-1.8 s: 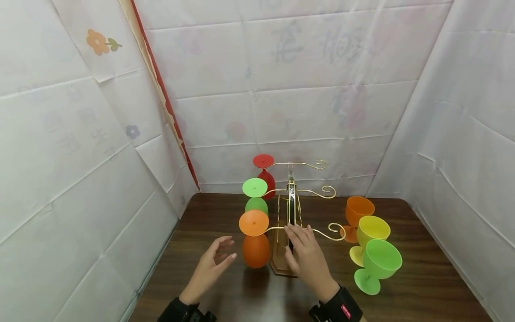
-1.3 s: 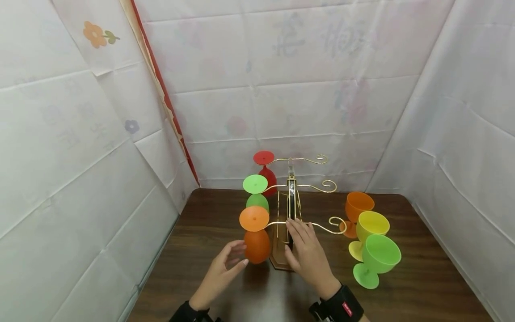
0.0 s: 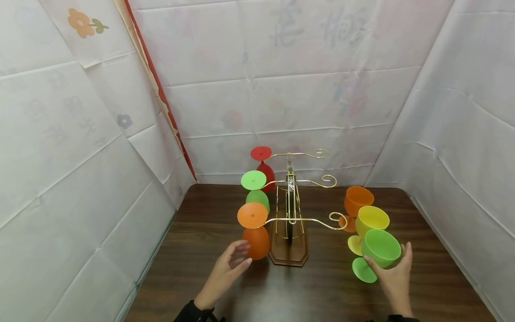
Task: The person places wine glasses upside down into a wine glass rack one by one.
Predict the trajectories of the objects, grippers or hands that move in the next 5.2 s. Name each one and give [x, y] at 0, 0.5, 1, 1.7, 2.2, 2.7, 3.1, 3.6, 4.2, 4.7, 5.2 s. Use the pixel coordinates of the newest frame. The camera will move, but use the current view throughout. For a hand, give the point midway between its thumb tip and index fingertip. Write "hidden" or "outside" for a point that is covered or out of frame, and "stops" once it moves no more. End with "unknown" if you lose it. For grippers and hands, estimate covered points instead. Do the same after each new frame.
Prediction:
green plastic wine glass: [377, 253] [376, 252] [372, 255] [322, 274] [298, 281] [298, 285] [296, 291] [297, 294] [299, 297] [297, 286] [297, 276]
left hand: [243, 252] [245, 256] [244, 257] [262, 266] [282, 278] [289, 285] [286, 290] [297, 306] [303, 321] [273, 296] [280, 275]
right hand: [384, 250] [375, 248] [371, 255] [321, 273] [295, 279] [295, 281] [312, 267] [300, 280] [294, 286] [296, 279] [294, 279]

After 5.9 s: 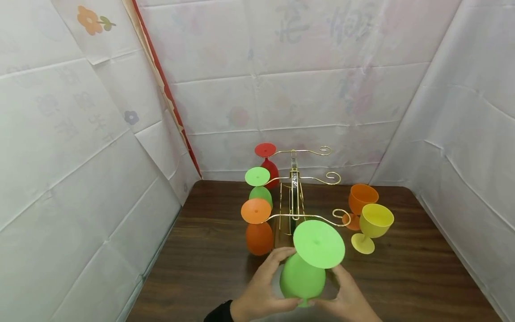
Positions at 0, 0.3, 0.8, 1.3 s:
green plastic wine glass: [307, 267] [314, 270] [364, 256] [371, 241]
left hand: [293, 276] [300, 278] [303, 237] [303, 227]
right hand: [303, 276] [310, 279] [358, 264] [367, 247]

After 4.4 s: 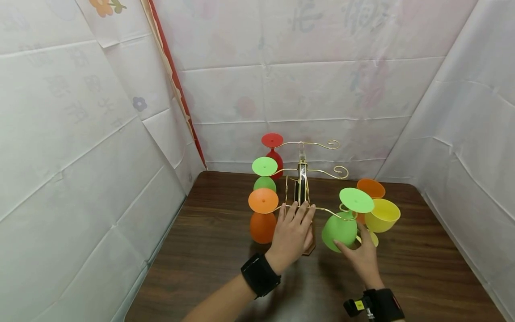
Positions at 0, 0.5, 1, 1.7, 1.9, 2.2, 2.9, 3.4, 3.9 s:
right hand: [338, 231] [330, 233] [330, 234] [342, 233] [362, 230] [392, 227] [376, 222] stops

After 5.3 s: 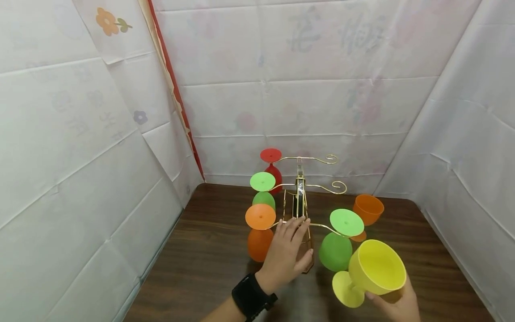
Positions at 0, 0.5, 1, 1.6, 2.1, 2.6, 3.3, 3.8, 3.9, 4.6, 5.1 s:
yellow plastic wine glass: [371, 272] [340, 276] [321, 283] [316, 297] [313, 300] [311, 293] [308, 282] [318, 283] [322, 283] [390, 264] [400, 227]
left hand: [305, 236] [310, 264] [311, 281] [310, 309] outside outside [297, 285] [306, 289] [309, 290] [311, 243] [311, 239]
right hand: [370, 276] [338, 278] [317, 284] [334, 274] [313, 296] [308, 291] [309, 283] [317, 293] [320, 294] [385, 273] [397, 235]

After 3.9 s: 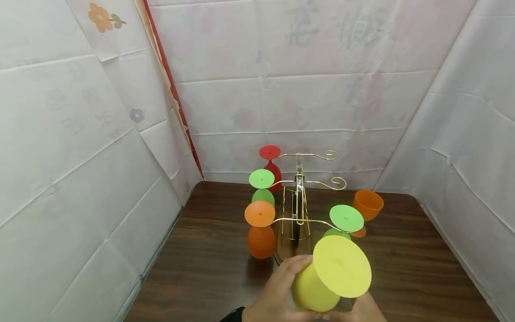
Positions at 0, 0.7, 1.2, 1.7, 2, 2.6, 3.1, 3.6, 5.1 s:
yellow plastic wine glass: [323, 280] [391, 261] [400, 223] [374, 203] [361, 194] [339, 191] [330, 196] [328, 200] [331, 202]
left hand: [310, 287] [311, 240] stops
right hand: [320, 291] [386, 270] [397, 230] [373, 214] [361, 203] [339, 197] [330, 200] [328, 204] [331, 205]

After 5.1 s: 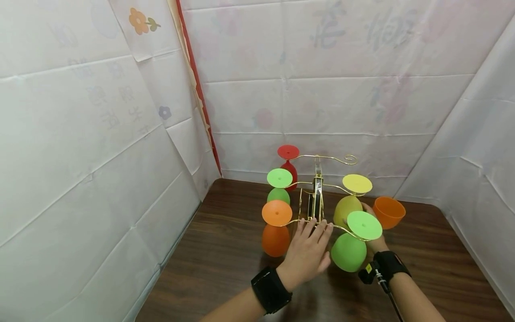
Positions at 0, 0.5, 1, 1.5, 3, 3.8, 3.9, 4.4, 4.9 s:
orange plastic wine glass: [386, 216] [386, 216] [386, 216] [386, 216] [391, 213] [388, 233] [387, 239] [387, 257] [375, 274]
right hand: [348, 210] [360, 216] [401, 217] [391, 218] [394, 216] [392, 241] [390, 247] [390, 270] [377, 283]

